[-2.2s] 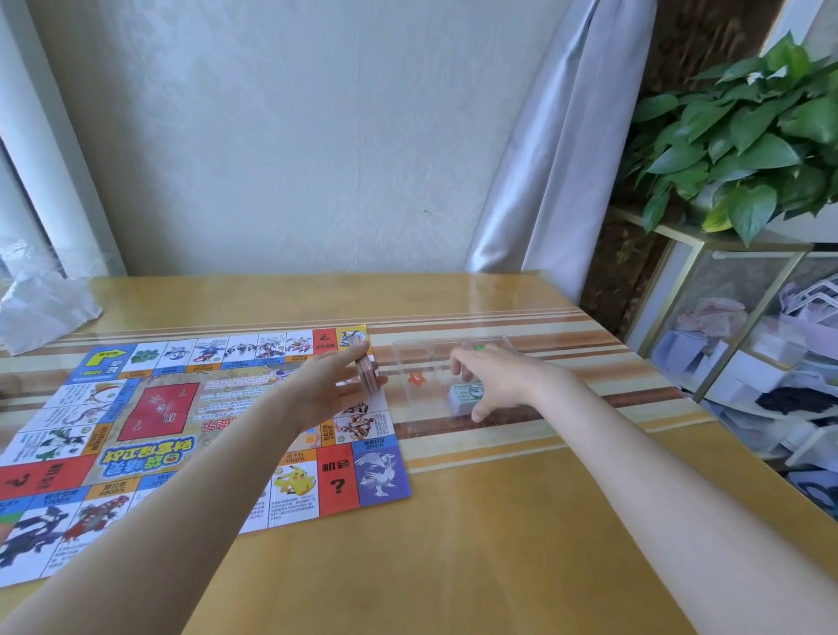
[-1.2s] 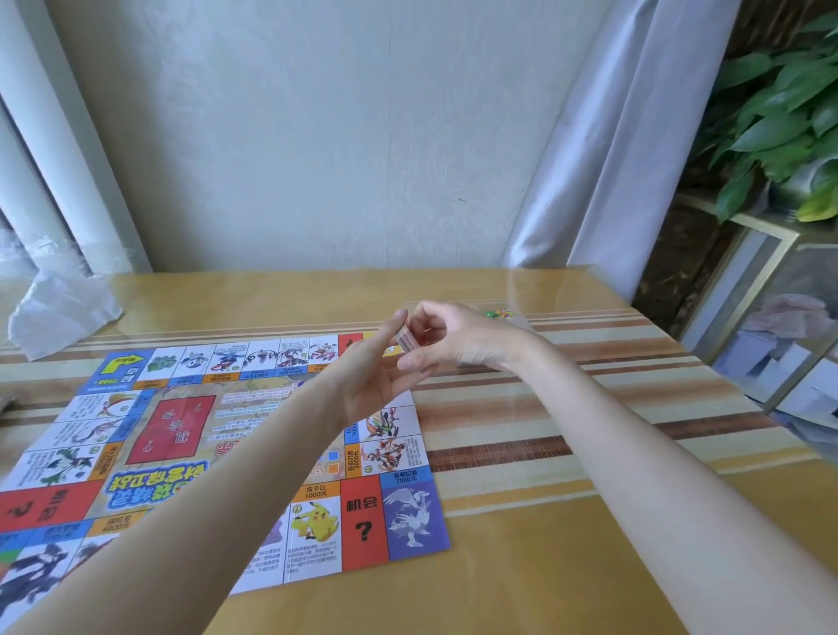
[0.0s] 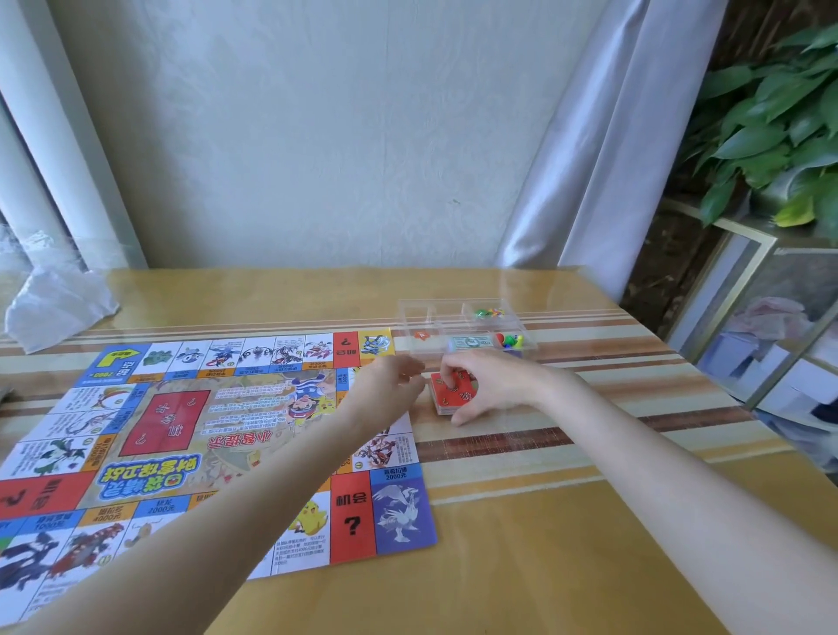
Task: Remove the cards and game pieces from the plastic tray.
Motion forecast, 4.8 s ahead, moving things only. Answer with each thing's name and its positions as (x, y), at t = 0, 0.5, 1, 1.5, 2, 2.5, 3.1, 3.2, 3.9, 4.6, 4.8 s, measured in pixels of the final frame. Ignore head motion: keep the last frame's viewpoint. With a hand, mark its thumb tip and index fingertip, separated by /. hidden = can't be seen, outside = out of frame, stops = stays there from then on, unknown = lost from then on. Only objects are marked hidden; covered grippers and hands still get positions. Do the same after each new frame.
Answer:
stack of green game banknotes: (470, 343) (470, 343) (470, 343) (470, 343) (472, 340) (470, 344) (488, 324) (486, 321) (510, 368) (505, 387) (507, 386)
left hand: (418, 372)/(424, 359) (437, 381)/(452, 380) (435, 368)/(448, 376) (432, 327)/(449, 325) (449, 322)/(446, 329) (459, 298)/(437, 314) (472, 322)/(456, 310) (474, 317)/(456, 301) (497, 378)/(495, 359) (485, 364)/(489, 349) (466, 337)/(472, 327)
right hand: (449, 423)/(450, 389) (455, 423)/(426, 378) (450, 425)/(441, 383) (483, 319)/(487, 331) (497, 326)/(484, 339) (483, 340)/(482, 341) (485, 339)/(488, 318) (484, 330)/(486, 320) (504, 392)/(509, 369) (508, 401)/(507, 387) (503, 363)/(502, 358)

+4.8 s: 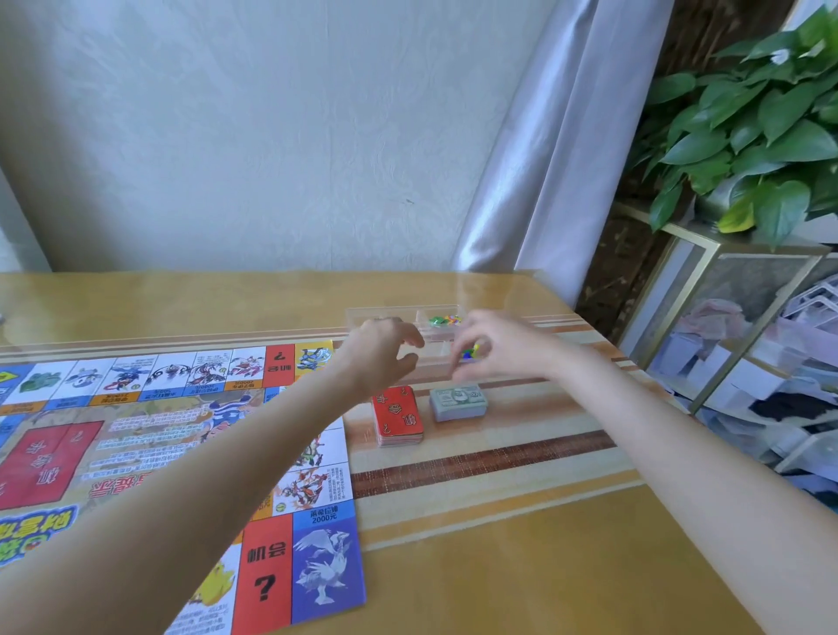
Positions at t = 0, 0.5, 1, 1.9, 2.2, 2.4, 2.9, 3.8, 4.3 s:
bunch of mostly green star tokens: (443, 321) (436, 320) (424, 308) (458, 286) (520, 355) (519, 397) (523, 411) stops
left hand: (412, 350)/(421, 338) (384, 347)/(370, 322) (386, 347)/(369, 349) (382, 347)/(371, 343) (396, 324)/(406, 316) (407, 337)/(418, 324) (364, 313)/(372, 304) (369, 333)/(377, 334) (365, 333)/(376, 339)
right hand: (453, 378)/(452, 371) (440, 307)/(450, 324) (436, 320)/(441, 317) (453, 305)/(465, 293) (528, 371)/(528, 356) (531, 410)/(525, 389) (478, 296)/(465, 302) (402, 320)/(404, 305) (404, 317)/(406, 305)

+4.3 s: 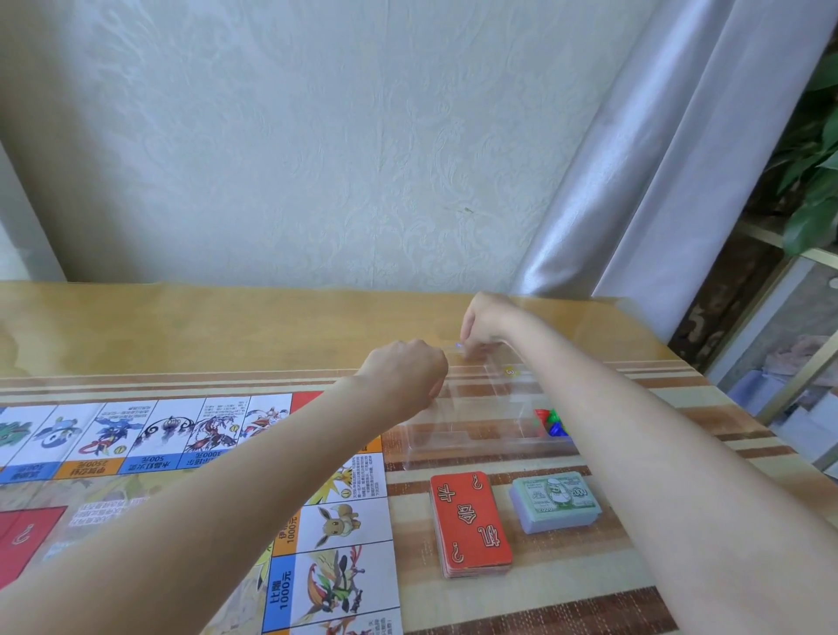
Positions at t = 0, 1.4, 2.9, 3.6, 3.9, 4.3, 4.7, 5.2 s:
red star token: hidden hidden hidden hidden hidden (504, 336) (643, 489) (632, 491)
purple star token: (462, 348) (453, 348) hidden hidden (461, 349) (521, 347) (663, 480) (658, 508)
left hand: (418, 380)/(431, 389) (425, 375)/(439, 374) (429, 390)/(440, 369) (427, 390)/(443, 379) (439, 371)/(440, 361) (499, 334)/(494, 336) (575, 402)/(585, 405) (455, 344)/(456, 344)
right hand: (464, 357)/(465, 340) (472, 360)/(464, 352) (463, 361)/(468, 353) (463, 364)/(463, 356) (463, 343)/(458, 330) (518, 343)/(506, 331) (655, 462)/(650, 465) (487, 326)/(485, 323)

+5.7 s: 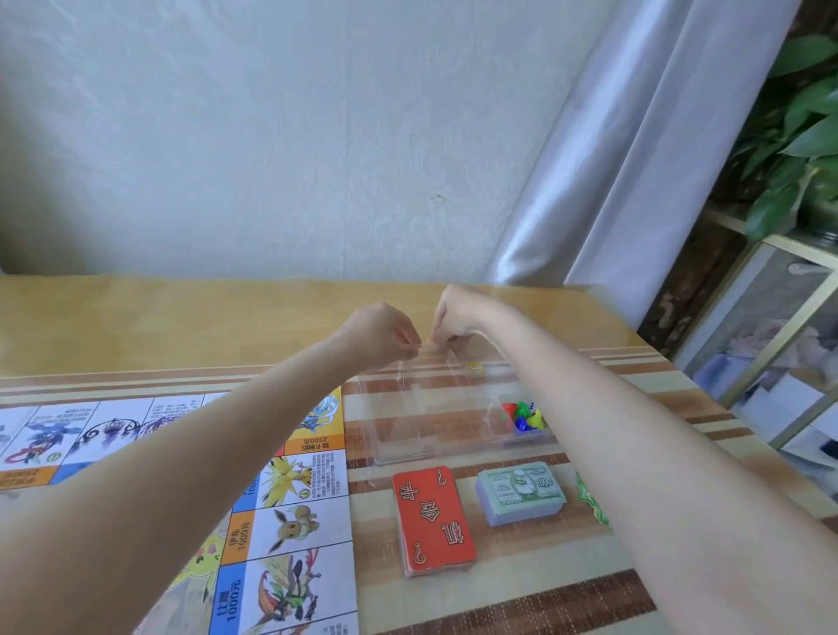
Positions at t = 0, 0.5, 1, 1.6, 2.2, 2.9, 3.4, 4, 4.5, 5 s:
yellow star token: (429, 347) (429, 344) hidden hidden hidden (558, 357) (585, 496) stops
left hand: (411, 348)/(419, 344) (412, 346)/(418, 345) (411, 346)/(417, 348) (409, 346)/(415, 345) (401, 328)/(406, 328) (452, 345)/(463, 346) (424, 332)/(446, 329) (442, 379)/(434, 375) (442, 378)/(435, 380) (440, 379)/(416, 401)
right hand: (436, 350)/(437, 338) (438, 351)/(432, 336) (430, 350)/(438, 346) (429, 312)/(452, 302) (426, 287)/(444, 280) (550, 353)/(547, 349) (487, 328)/(495, 339) (460, 358)/(471, 348) (448, 365)/(472, 347) (466, 347)/(458, 332)

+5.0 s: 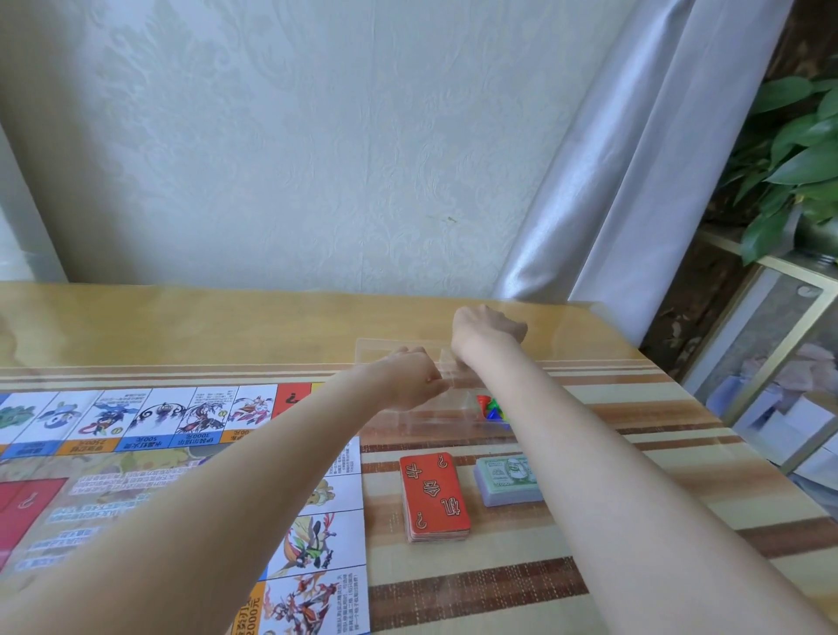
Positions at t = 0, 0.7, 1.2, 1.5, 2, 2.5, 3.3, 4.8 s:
bunch of colorful pawns and die: (492, 408) (492, 408) (492, 408) (492, 408) (492, 408) (487, 414) (496, 410) (562, 428)
left hand: (445, 380)/(424, 401) (449, 381)/(440, 378) (450, 383)/(440, 378) (447, 377)/(447, 370) (469, 406)/(480, 380) (464, 409)/(480, 385) (465, 410)/(473, 384) (464, 411)/(477, 391)
right hand: (470, 353)/(464, 339) (470, 352)/(466, 351) (463, 370)/(457, 369) (535, 367)/(530, 363) (511, 405)/(495, 390) (491, 400)/(487, 415) (469, 390)/(507, 418) (553, 398)/(540, 403)

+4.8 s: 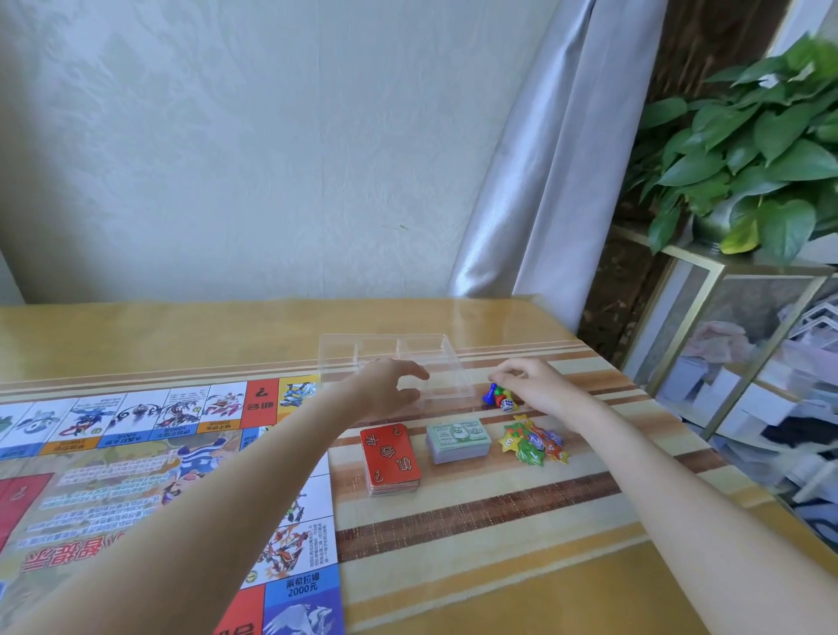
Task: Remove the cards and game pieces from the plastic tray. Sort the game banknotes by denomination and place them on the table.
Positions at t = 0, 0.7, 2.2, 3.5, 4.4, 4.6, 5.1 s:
stack of green game banknotes: (458, 440) (458, 440) (459, 441) (303, 478) (248, 492) (236, 497) (252, 493)
left hand: (416, 390)/(427, 373) (417, 379)/(427, 365) (407, 454)/(436, 439) (283, 441)/(349, 444) (247, 497)/(262, 468) (246, 498)/(247, 473) (257, 495)/(265, 463)
right hand: (491, 373)/(482, 379) (492, 342)/(480, 353) (447, 436)/(441, 422) (294, 441)/(300, 453) (284, 459)/(304, 487) (272, 466)/(280, 464) (297, 457)/(301, 464)

